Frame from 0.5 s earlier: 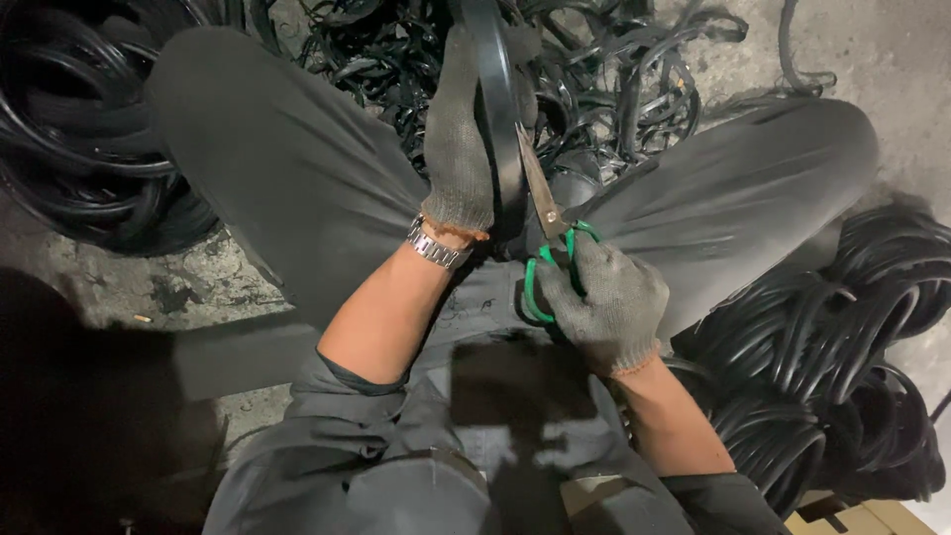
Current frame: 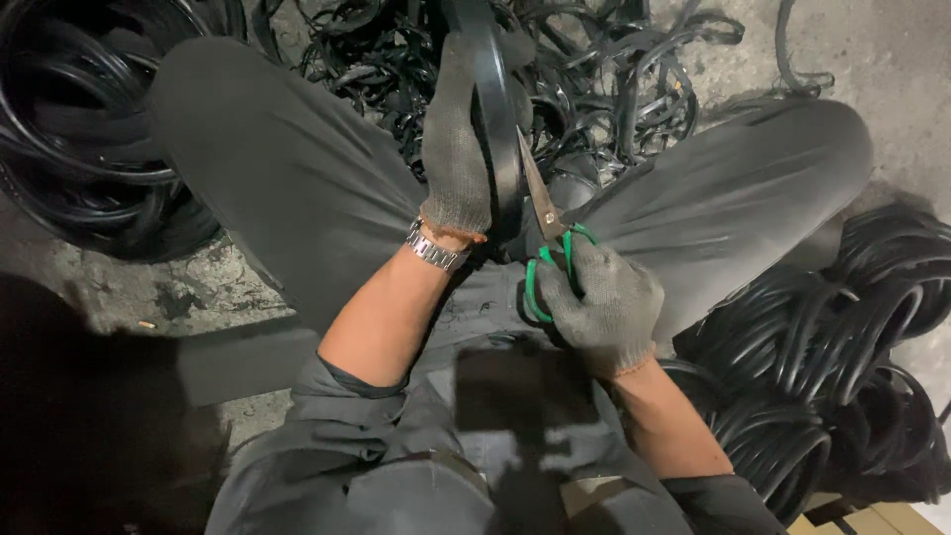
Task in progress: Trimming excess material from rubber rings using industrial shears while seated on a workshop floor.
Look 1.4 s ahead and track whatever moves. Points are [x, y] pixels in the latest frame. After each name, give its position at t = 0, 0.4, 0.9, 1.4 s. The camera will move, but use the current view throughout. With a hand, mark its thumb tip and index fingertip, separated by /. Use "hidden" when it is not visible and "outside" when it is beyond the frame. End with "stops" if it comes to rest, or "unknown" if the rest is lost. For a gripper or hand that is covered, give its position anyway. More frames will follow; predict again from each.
black rubber ring: [498, 111] [502, 112] [521, 115] [519, 111]
left hand: [457, 67]/[498, 63] [459, 55]/[516, 52] [535, 90]/[537, 74] [472, 59]/[533, 79]
right hand: [538, 268]/[566, 238] [552, 277]/[568, 251] [550, 263]/[574, 252] [565, 274]/[582, 254]

